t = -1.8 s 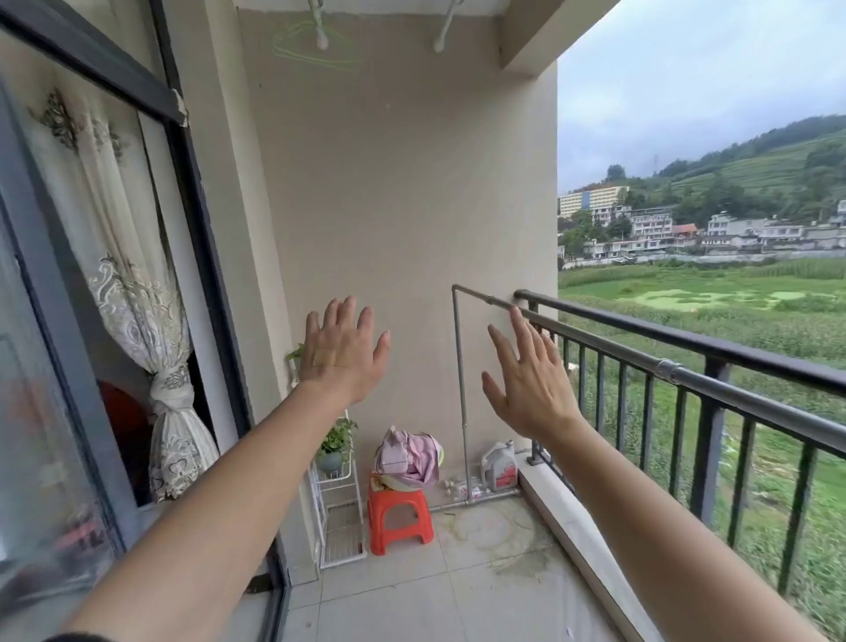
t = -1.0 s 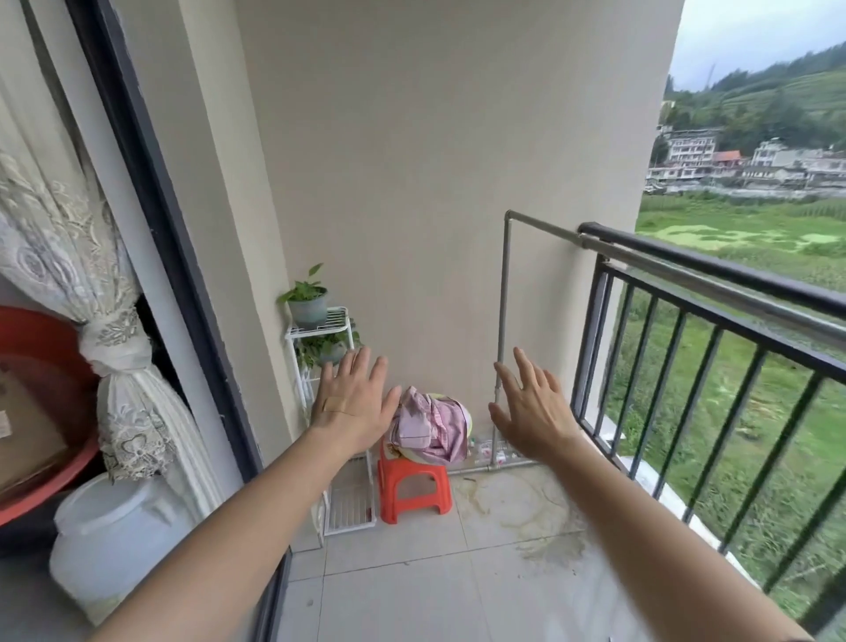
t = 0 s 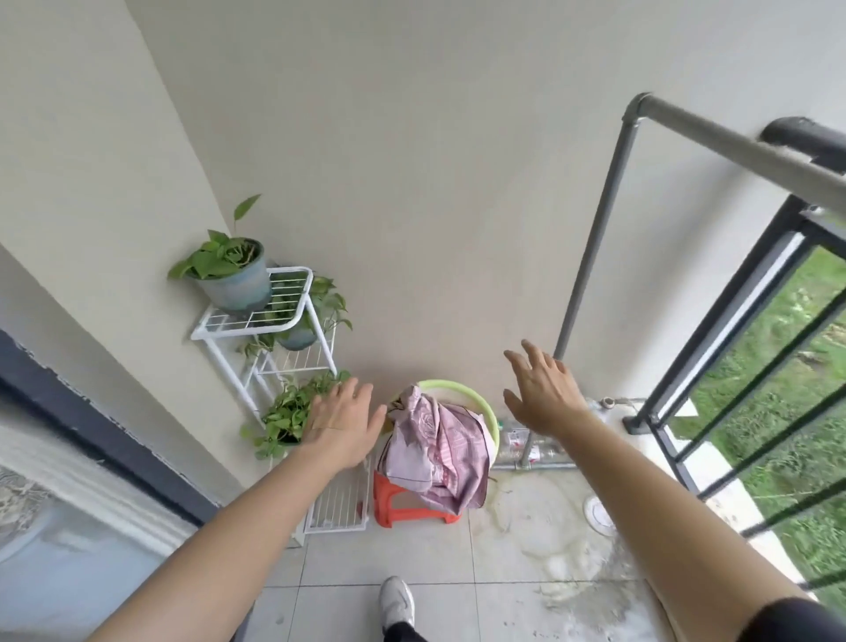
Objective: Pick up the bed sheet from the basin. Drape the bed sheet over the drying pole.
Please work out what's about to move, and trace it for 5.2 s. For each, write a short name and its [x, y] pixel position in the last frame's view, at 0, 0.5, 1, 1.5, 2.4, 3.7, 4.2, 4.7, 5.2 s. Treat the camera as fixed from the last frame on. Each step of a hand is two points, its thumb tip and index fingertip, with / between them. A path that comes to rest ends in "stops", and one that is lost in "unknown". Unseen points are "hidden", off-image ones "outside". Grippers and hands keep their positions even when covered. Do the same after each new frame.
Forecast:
pink patterned bed sheet: [438, 449] [438, 449] [432, 432] [431, 439] [415, 407] [434, 147] [460, 129] [474, 210] [491, 188]
left hand: [381, 404]/[367, 388] [396, 399]/[388, 399] [424, 420]/[420, 437] [416, 427]/[409, 424] [401, 392]/[399, 383] [396, 109]/[396, 84] [332, 114]/[345, 82] [430, 90]/[442, 68] [470, 16]/[474, 4]
right hand: [505, 390]/[509, 351] [476, 391]/[485, 373] [442, 440]/[442, 441] [462, 445]/[455, 440] [441, 395]/[442, 378] [448, 162]/[470, 155] [566, 157]/[558, 154] [506, 160]/[598, 106] [479, 256]/[564, 210]

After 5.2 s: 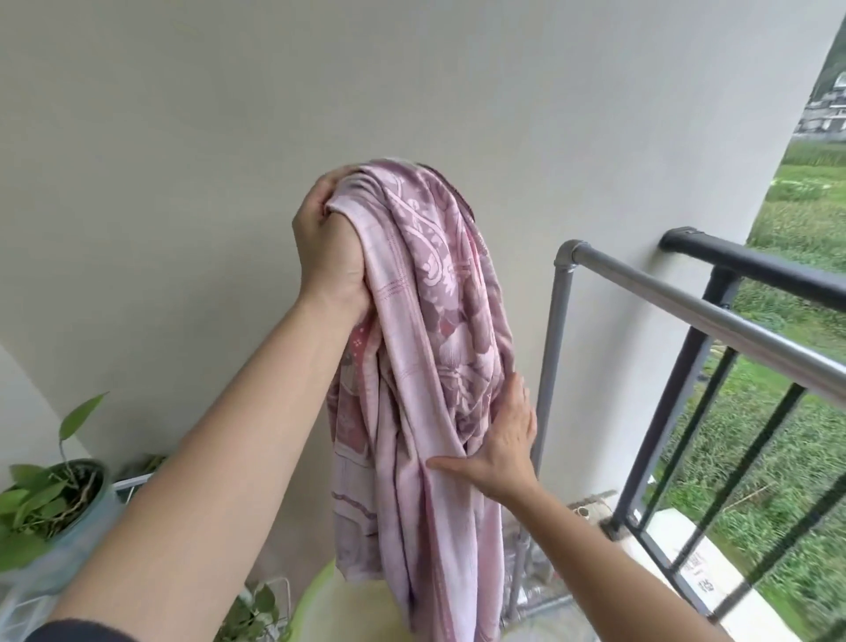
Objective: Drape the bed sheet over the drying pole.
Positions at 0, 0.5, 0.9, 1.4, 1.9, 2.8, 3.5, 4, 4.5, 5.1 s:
pink patterned bed sheet: [426, 364] [433, 341] [457, 368] [467, 379] [418, 300] [457, 235] [565, 220] outside hidden hidden
left hand: [367, 194]/[370, 180] [292, 317]/[289, 307] [399, 451]/[384, 392] [463, 395]/[451, 365] [354, 262]/[370, 251] [420, 209]/[402, 203] [509, 219]/[508, 221] [771, 320]/[758, 313] unknown
right hand: [427, 459]/[516, 373] [548, 335]/[540, 319] [506, 241]/[501, 233] [518, 245]/[519, 243] [454, 342]/[492, 280] [525, 134]/[531, 118] [676, 236]/[679, 230] outside unknown

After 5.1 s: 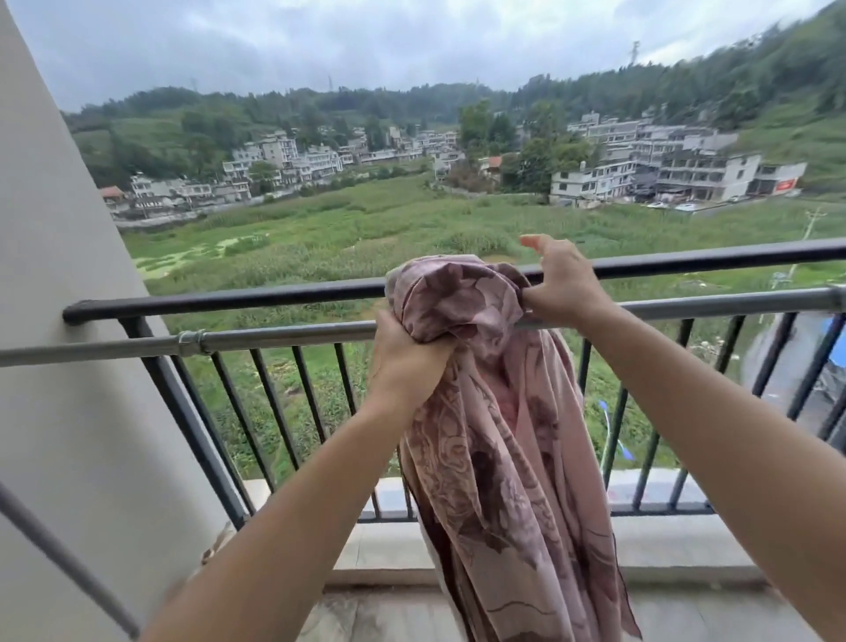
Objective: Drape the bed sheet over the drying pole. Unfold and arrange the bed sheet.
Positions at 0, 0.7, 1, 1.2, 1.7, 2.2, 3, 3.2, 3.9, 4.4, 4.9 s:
pink patterned bed sheet: [489, 410] [450, 451] [407, 445] [377, 446] [337, 456] [177, 446] [157, 403] [150, 412] [116, 451] [108, 441] [124, 441]
left hand: [462, 328]/[417, 316] [366, 300]/[381, 323] [269, 278]/[283, 300] [98, 297]/[127, 306] [78, 343]/[86, 352] outside outside outside outside outside outside
right hand: [520, 294]/[523, 250] [547, 298]/[516, 316] [502, 291]/[529, 312] [519, 298]/[557, 294] [220, 302]/[244, 312] [48, 347]/[42, 348] [17, 332]/[23, 329] [21, 344]/[17, 342] outside outside outside

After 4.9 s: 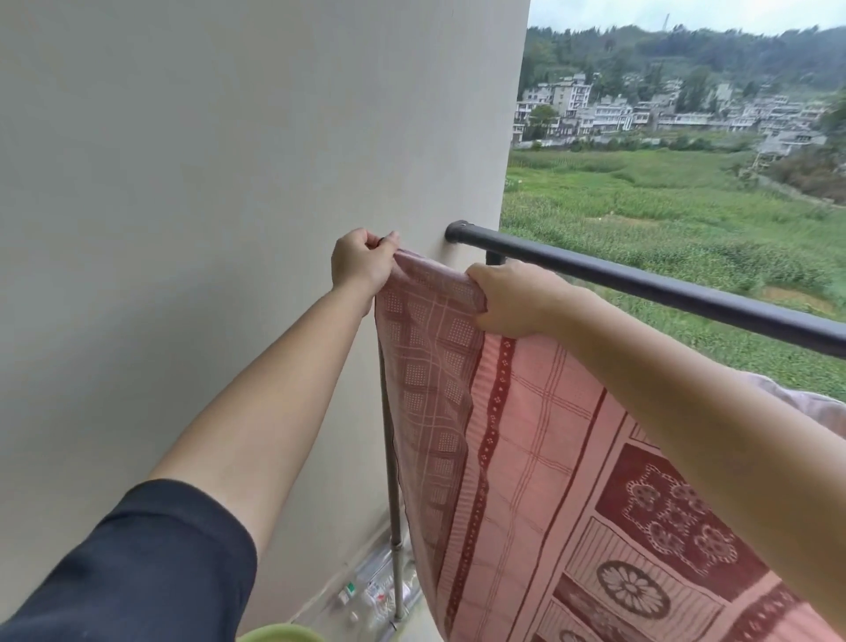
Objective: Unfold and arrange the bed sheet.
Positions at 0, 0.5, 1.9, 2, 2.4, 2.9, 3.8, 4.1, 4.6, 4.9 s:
pink patterned bed sheet: [575, 463] [602, 482] outside outside outside outside outside hidden hidden hidden
left hand: [396, 232]/[386, 252] [366, 233]/[356, 248] outside outside outside unknown
right hand: [477, 311]/[477, 297] [497, 340]/[533, 304] outside unknown

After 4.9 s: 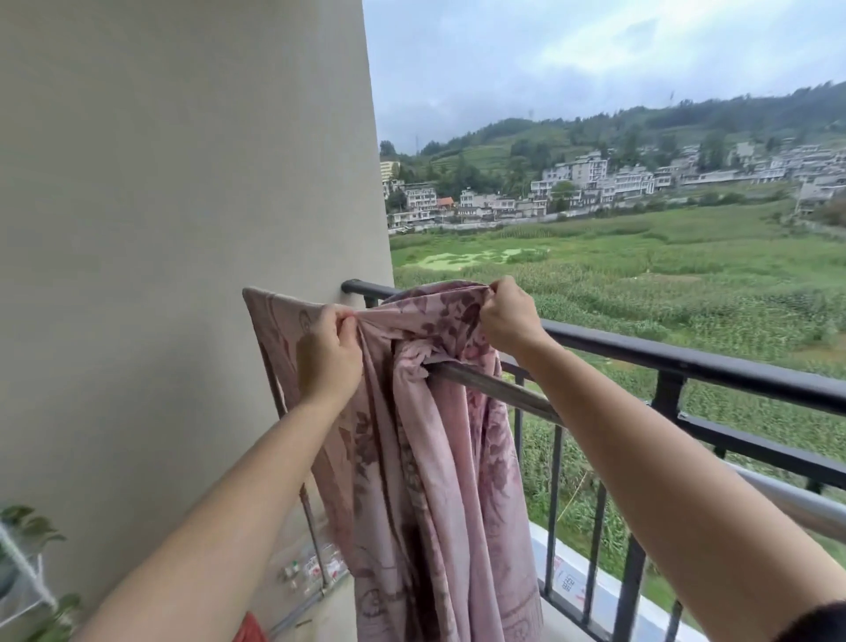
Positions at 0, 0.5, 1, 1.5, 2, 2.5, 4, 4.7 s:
pink patterned bed sheet: [410, 450] [391, 467] [359, 438] [370, 466] [395, 445] [414, 458] [389, 493] [435, 535]
left hand: [348, 318]/[354, 319] [313, 321]/[324, 317] [338, 302]/[331, 333] [404, 396]/[401, 395] [407, 286]/[411, 300] [393, 324]/[385, 351] [383, 331]/[393, 334] [496, 388]/[508, 371]
right hand: [498, 299]/[490, 299] [422, 350]/[441, 317] [438, 304]/[436, 298] [434, 341]/[449, 354] [487, 346]/[473, 347] [537, 330]/[547, 340] [515, 398]/[526, 384] [728, 508]/[757, 477]

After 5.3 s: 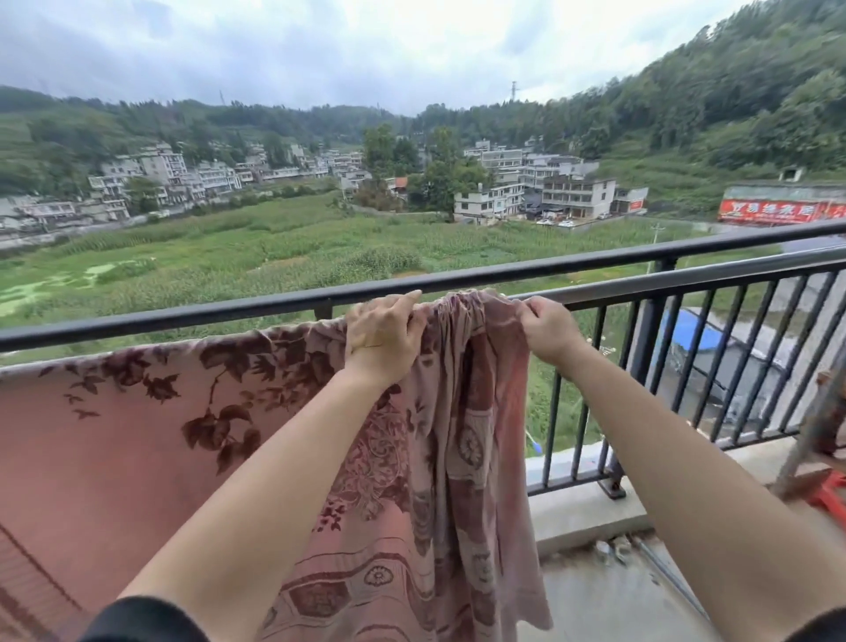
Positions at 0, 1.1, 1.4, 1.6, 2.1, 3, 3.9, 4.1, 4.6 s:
pink patterned bed sheet: [350, 470] [468, 395] [481, 403] [508, 399] [586, 380] [624, 350] [777, 348] [804, 352] [785, 328]
left hand: [423, 306]/[415, 291] [546, 237]/[547, 247] [606, 272]/[590, 279] [616, 267]/[609, 273] [678, 274]/[663, 275] [756, 250]/[737, 262] [833, 270]/[825, 272] outside outside
right hand: [515, 302]/[516, 328] [635, 222]/[636, 233] [691, 250]/[698, 255] [710, 270]/[721, 307] [782, 259]/[762, 297] [816, 270]/[782, 278] outside outside outside

